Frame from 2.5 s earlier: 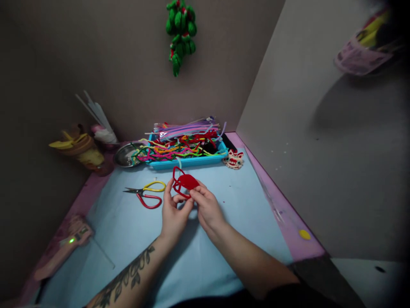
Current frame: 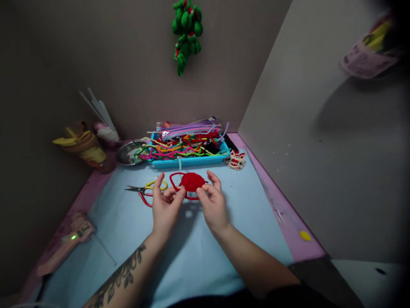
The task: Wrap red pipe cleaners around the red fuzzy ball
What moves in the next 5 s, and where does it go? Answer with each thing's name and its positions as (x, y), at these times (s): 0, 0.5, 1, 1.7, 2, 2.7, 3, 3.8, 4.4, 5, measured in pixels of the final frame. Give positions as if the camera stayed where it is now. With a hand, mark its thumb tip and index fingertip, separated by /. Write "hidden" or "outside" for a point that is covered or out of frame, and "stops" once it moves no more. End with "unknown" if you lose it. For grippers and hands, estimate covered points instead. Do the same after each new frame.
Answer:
red fuzzy pipe cleaner ball with loops: (191, 183) (189, 184) (193, 181) (191, 187) (190, 188) (204, 195) (192, 190) (182, 190) (196, 183) (186, 186)
left hand: (184, 189)/(163, 175) (184, 189)/(169, 180) (182, 188)/(179, 182) (181, 190)/(178, 196) (181, 190)/(178, 191) (181, 190)/(187, 192) (182, 194)/(188, 188) (175, 182)/(174, 184) (198, 202)/(197, 193) (182, 185)/(183, 182)
right hand: (199, 189)/(198, 195) (198, 189)/(198, 195) (203, 183)/(203, 189) (201, 190)/(197, 193) (199, 193)/(195, 194) (219, 191)/(207, 186) (208, 189)/(205, 190) (194, 178)/(197, 172) (208, 186)/(202, 177) (194, 194)/(197, 176)

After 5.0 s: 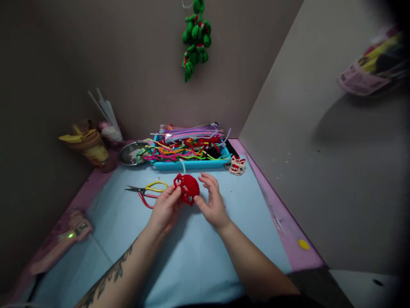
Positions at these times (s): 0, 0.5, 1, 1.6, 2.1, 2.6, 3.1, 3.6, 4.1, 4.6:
red fuzzy pipe cleaner ball with loops: (188, 188) (193, 191) (194, 193) (197, 199) (191, 202) (187, 207) (188, 211) (186, 206) stops
left hand: (184, 187)/(185, 184) (187, 189)/(191, 188) (197, 199)/(197, 201) (198, 207)/(194, 211) (192, 195)/(192, 201) (194, 197)/(186, 205) (194, 202)/(188, 209) (187, 193)/(183, 201) (187, 196)/(183, 202) (186, 199)/(183, 204)
right hand: (195, 197)/(199, 178) (189, 203)/(193, 179) (195, 197)/(191, 195) (201, 197)/(202, 200) (196, 197)/(192, 194) (193, 202)/(191, 205) (193, 205)/(192, 212) (196, 197)/(194, 199) (196, 198)/(199, 197) (197, 196)/(199, 199)

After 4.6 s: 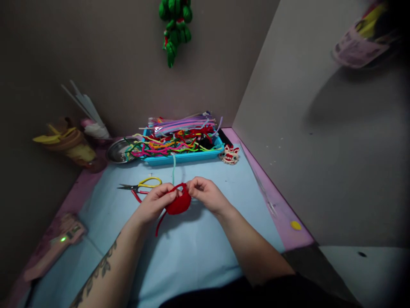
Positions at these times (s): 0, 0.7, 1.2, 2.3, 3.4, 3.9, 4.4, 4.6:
red fuzzy pipe cleaner ball with loops: (179, 200) (177, 196) (182, 189) (182, 190) (184, 190) (179, 196) (177, 185) (177, 180)
left hand: (177, 194)/(175, 199) (169, 181)/(170, 181) (184, 193)/(184, 186) (183, 192)/(183, 195) (180, 191)/(184, 191) (179, 192)/(181, 196) (166, 179)/(167, 183) (167, 179)/(169, 178)
right hand: (188, 190)/(191, 192) (186, 190)/(186, 194) (191, 184)/(189, 189) (187, 188)/(188, 193) (188, 185)/(188, 190) (184, 196)/(184, 200) (194, 181)/(200, 168) (192, 182)/(196, 169)

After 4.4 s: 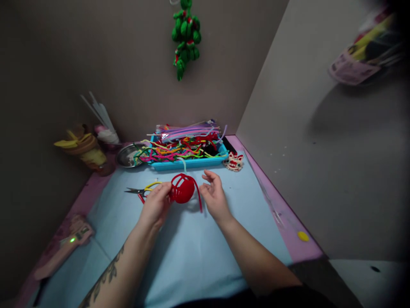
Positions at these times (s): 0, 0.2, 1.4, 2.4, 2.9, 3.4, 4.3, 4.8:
red fuzzy pipe cleaner ball with loops: (183, 189) (184, 185) (193, 203) (191, 200) hidden hidden (156, 178) (153, 178)
left hand: (174, 183)/(173, 187) (174, 183)/(175, 183) (188, 194)/(189, 196) (191, 210)/(192, 215) unknown
right hand: (200, 186)/(205, 173) (198, 187)/(202, 175) (194, 190)/(194, 191) (195, 208)/(195, 212) (204, 169)/(204, 177) (172, 146)/(169, 147) (192, 151)/(189, 154) (187, 151)/(184, 150)

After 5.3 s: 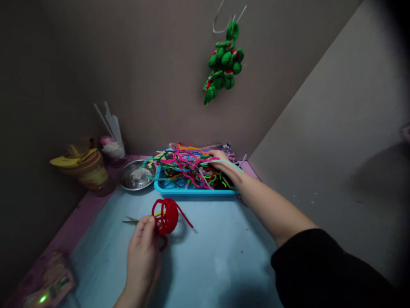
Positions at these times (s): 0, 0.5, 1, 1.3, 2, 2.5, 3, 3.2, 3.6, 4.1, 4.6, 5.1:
red fuzzy pipe cleaner ball with loops: (166, 216) (178, 221) (189, 229) (188, 224) (183, 220) (183, 222) (182, 221) (183, 224) (182, 223) (199, 233) (210, 239) (208, 237)
tangled bunch of multicolored pipe cleaners: (192, 168) (191, 176) (192, 176) (190, 171) (192, 164) (193, 160) (192, 159) (193, 163) (192, 172) (199, 175) stops
left hand: (156, 215)/(156, 222) (170, 219)/(171, 225) (185, 227)/(182, 235) (181, 221)/(179, 234) (177, 217)/(175, 230) (176, 218)/(174, 230) (175, 218)/(173, 230) (175, 221)/(174, 231) (174, 218)/(174, 225) (196, 235)/(195, 240) (206, 244)/(203, 240) (207, 245)/(203, 242)
right hand: (208, 160)/(206, 160) (210, 172)/(205, 163) (187, 182)/(180, 187) (202, 174)/(191, 171) (206, 163)/(193, 161) (207, 159)/(197, 158) (205, 157)/(198, 157) (205, 166)/(198, 162) (200, 182)/(195, 183) (201, 242)/(197, 237) (212, 240)/(210, 245) (207, 241)/(207, 242)

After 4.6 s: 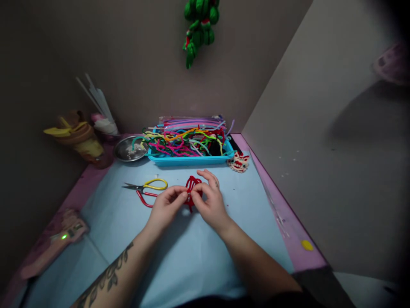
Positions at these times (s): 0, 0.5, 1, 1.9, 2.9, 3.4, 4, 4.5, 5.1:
red fuzzy pipe cleaner ball with loops: (193, 191) (191, 190) (190, 189) (188, 187) (187, 191) (187, 198) (186, 187) (190, 184) (186, 185)

